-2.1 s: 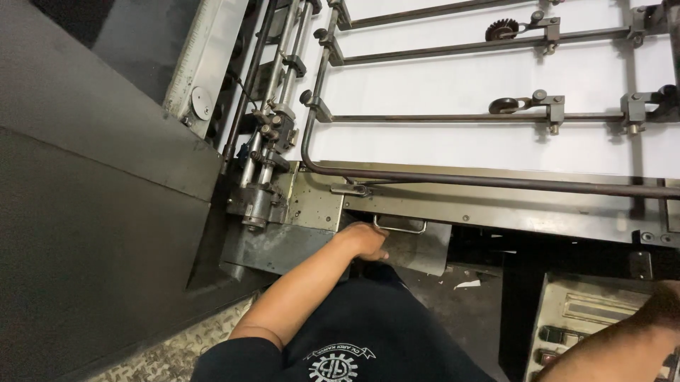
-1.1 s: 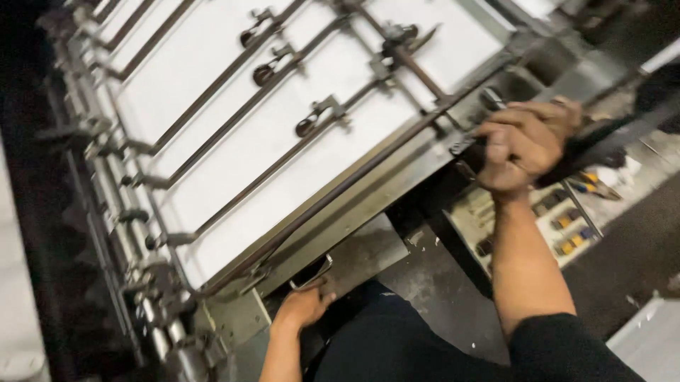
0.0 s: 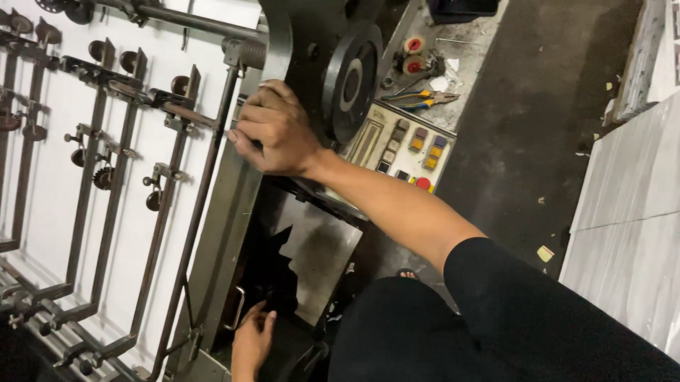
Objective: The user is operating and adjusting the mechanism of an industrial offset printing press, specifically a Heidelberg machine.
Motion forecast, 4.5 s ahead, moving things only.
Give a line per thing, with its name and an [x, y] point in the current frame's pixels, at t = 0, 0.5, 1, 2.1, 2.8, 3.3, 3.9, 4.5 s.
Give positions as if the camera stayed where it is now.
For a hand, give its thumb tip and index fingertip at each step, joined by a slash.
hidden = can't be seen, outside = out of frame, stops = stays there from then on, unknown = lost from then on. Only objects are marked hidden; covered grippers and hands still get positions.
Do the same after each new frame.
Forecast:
left hand: [275, 312]/[266, 302] [255, 336]/[243, 330] [269, 338]/[255, 334] [251, 337]/[247, 342] [254, 345]/[244, 350] [245, 342]/[236, 347] [247, 340]/[241, 343] [256, 342]/[249, 345]

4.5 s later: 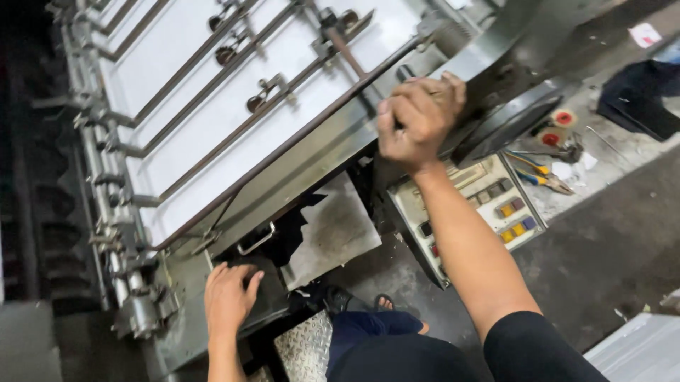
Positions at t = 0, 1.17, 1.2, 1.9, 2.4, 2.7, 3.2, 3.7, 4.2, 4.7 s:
right hand: [384, 102]/[392, 110] [380, 106]/[384, 112] [381, 106]/[384, 112] [382, 110]/[383, 115] [383, 109]/[385, 118] [387, 109]/[394, 120] [395, 111]/[401, 114] [395, 112]/[398, 113] [398, 106]/[399, 108] [379, 108]/[384, 117]

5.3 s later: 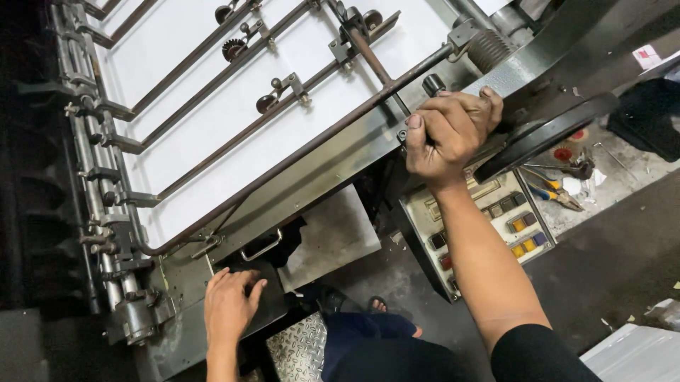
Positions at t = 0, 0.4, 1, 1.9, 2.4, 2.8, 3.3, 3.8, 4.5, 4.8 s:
left hand: [264, 280]/[256, 276] [263, 281]/[255, 277] [260, 271]/[251, 268] [268, 268]/[259, 265] [254, 269]/[246, 265] [248, 274]/[239, 270] [247, 273]/[238, 268] [245, 269]/[238, 267] [251, 272]/[242, 269] [255, 277]/[248, 274]
right hand: [413, 115]/[415, 122] [413, 115]/[416, 124] [435, 107]/[434, 112] [430, 104]/[434, 110] [447, 90]/[433, 93] unknown

